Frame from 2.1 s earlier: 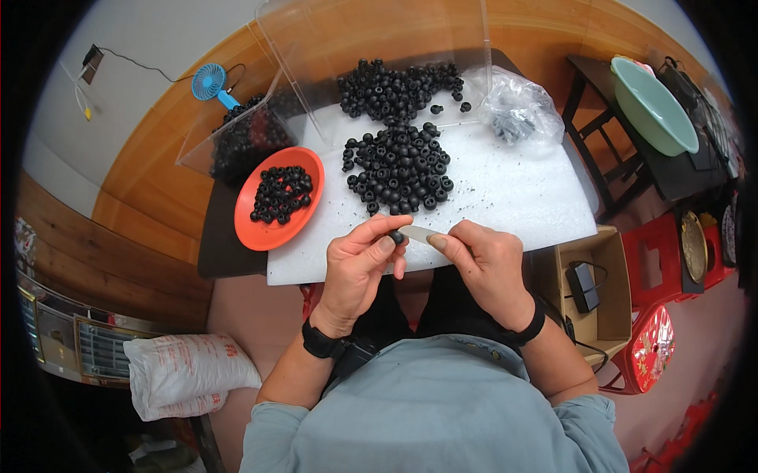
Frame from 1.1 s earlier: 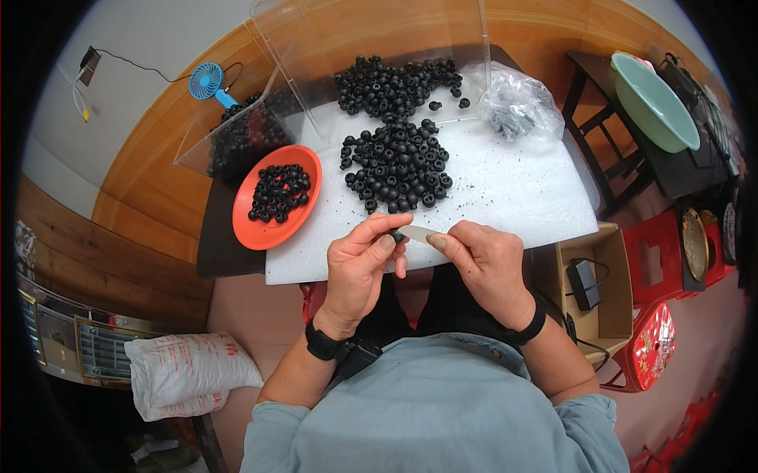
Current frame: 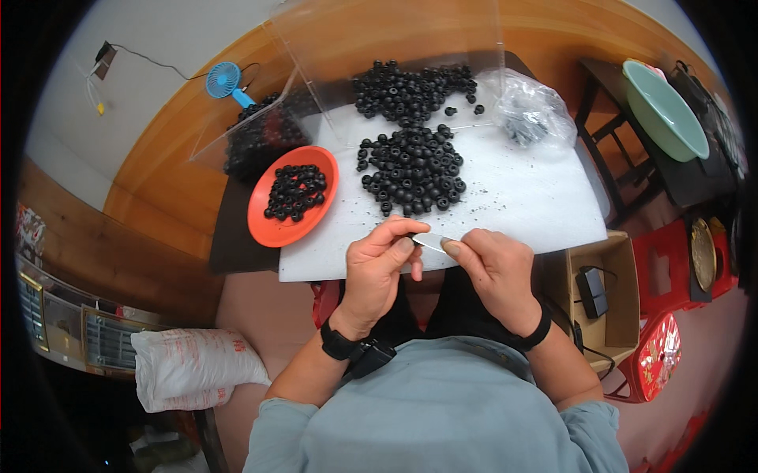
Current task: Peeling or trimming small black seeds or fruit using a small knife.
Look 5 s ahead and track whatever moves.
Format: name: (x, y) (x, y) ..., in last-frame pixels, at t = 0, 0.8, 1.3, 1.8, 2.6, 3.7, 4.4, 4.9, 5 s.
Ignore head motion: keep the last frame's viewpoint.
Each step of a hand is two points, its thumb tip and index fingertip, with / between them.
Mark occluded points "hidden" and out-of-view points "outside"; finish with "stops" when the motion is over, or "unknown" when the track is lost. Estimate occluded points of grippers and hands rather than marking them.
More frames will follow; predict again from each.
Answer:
small knife: (439, 244) (451, 250) (449, 251) (440, 251) (452, 230) (440, 236) stops
small black bead-like piece: hidden (388, 208) (381, 209) (387, 223) (399, 229) (407, 233) stops
left hand: (409, 240)/(424, 224) (389, 214)/(388, 204) (378, 213)/(378, 205) (385, 231)/(386, 220) (398, 234)/(406, 219) (406, 236)/(420, 215) (410, 237)/(423, 219) stops
right hand: (447, 244)/(469, 257) (458, 250)/(470, 259) (455, 250)/(470, 260) (448, 252)/(469, 261) (461, 240)/(471, 243) (446, 239)/(467, 251) stops

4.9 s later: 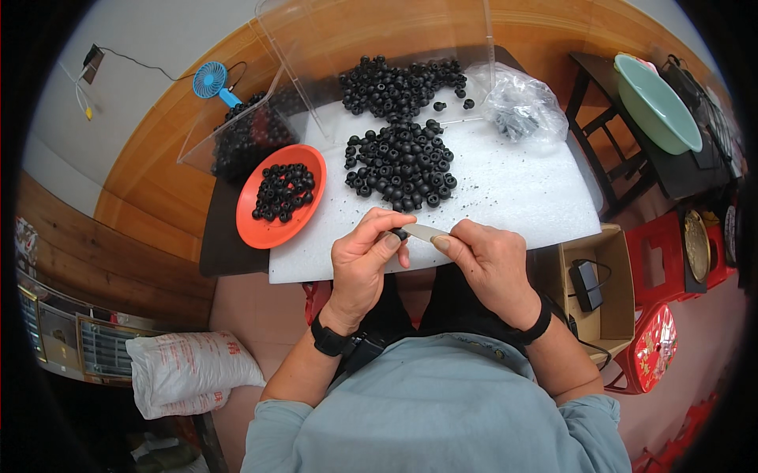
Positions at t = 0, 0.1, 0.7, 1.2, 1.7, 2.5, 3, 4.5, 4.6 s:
small knife: (430, 235) (430, 235) (450, 233) (447, 235) (442, 227) (438, 230) stops
small black bead-like piece: (399, 233) (399, 233) (283, 184) hidden hidden hidden hidden hidden hidden
small black bead-like piece: hidden hidden (398, 209) (395, 208) (393, 220) (405, 228) (407, 229) (410, 234) (411, 234)
left hand: (399, 235)/(411, 217) (398, 235)/(411, 219) (286, 189)/(289, 172) (395, 216)/(389, 204) (393, 228)/(396, 212) (400, 229)/(416, 209) (401, 231)/(417, 213) (405, 234)/(423, 220) (406, 236)/(423, 219)
right hand: (438, 239)/(458, 250) (437, 239)/(457, 250) (458, 238)/(462, 247) (457, 241)/(461, 247) (453, 233)/(467, 244) (445, 233)/(467, 245) (446, 235)/(465, 247) stops

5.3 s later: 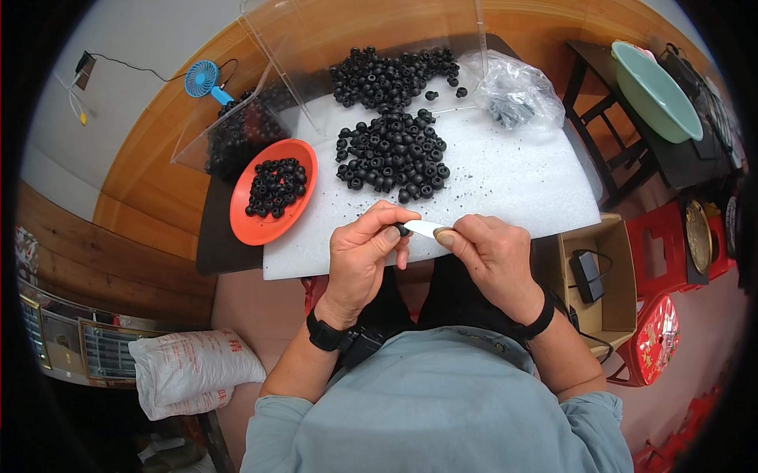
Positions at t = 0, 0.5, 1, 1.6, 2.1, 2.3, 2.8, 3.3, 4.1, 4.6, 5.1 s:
small knife: (432, 231) (449, 230) (444, 235) (444, 239) (443, 237) (435, 239) (465, 228) (471, 229) (427, 215) (422, 224) (423, 226)
small black bead-like piece: (402, 229) (335, 209) hidden hidden hidden hidden hidden hidden hidden hidden hidden
small black bead-like piece: hidden hidden hidden (380, 209) (377, 210) (379, 215) (378, 214) (371, 216) (380, 222) (387, 223) (388, 224)
left hand: (399, 229)/(415, 215) (333, 217)/(345, 196) (384, 205)/(374, 163) (353, 227)/(350, 202) (380, 215)/(377, 204) (386, 219)/(382, 210) (378, 219)/(377, 210) (373, 220)/(370, 208) (373, 220)/(387, 204) (380, 224)/(396, 202) (385, 229)/(401, 206)
right hand: (441, 236)/(464, 244) (455, 235)/(463, 242) (451, 240)/(460, 243) (450, 243)/(459, 246) (449, 241)/(462, 244) (444, 243)/(462, 247) (500, 248)/(477, 220) (490, 242)/(491, 228) (433, 224)/(452, 230) (429, 228)/(453, 239) (430, 231)/(453, 240)

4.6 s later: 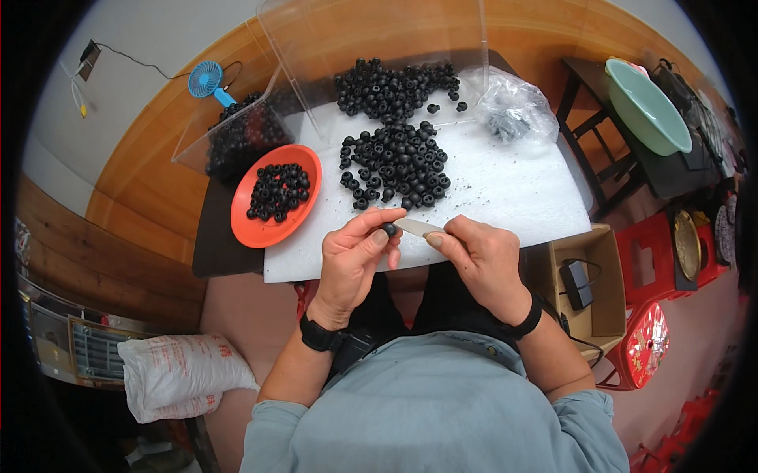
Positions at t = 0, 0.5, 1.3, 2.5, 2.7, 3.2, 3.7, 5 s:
small knife: (423, 231) (424, 233) (428, 234) (425, 237) (423, 241) (428, 239) (428, 246) (426, 247)
small black bead-like piece: (390, 229) (391, 230) (391, 234) (394, 235) (392, 235) (284, 185) hidden hidden
left hand: (383, 230)/(399, 210) (388, 235)/(404, 214) (390, 236)/(405, 216) (392, 238)/(407, 220) (392, 237)/(407, 222) (290, 196)/(295, 170) outside/(546, 465) (359, 208)/(359, 195)
right hand: (431, 235)/(452, 245) (431, 237)/(451, 247) (437, 240)/(455, 251) (434, 241)/(455, 251) (432, 243)/(454, 252) (437, 244)/(455, 252) (433, 250)/(446, 251) (434, 252)/(452, 257)

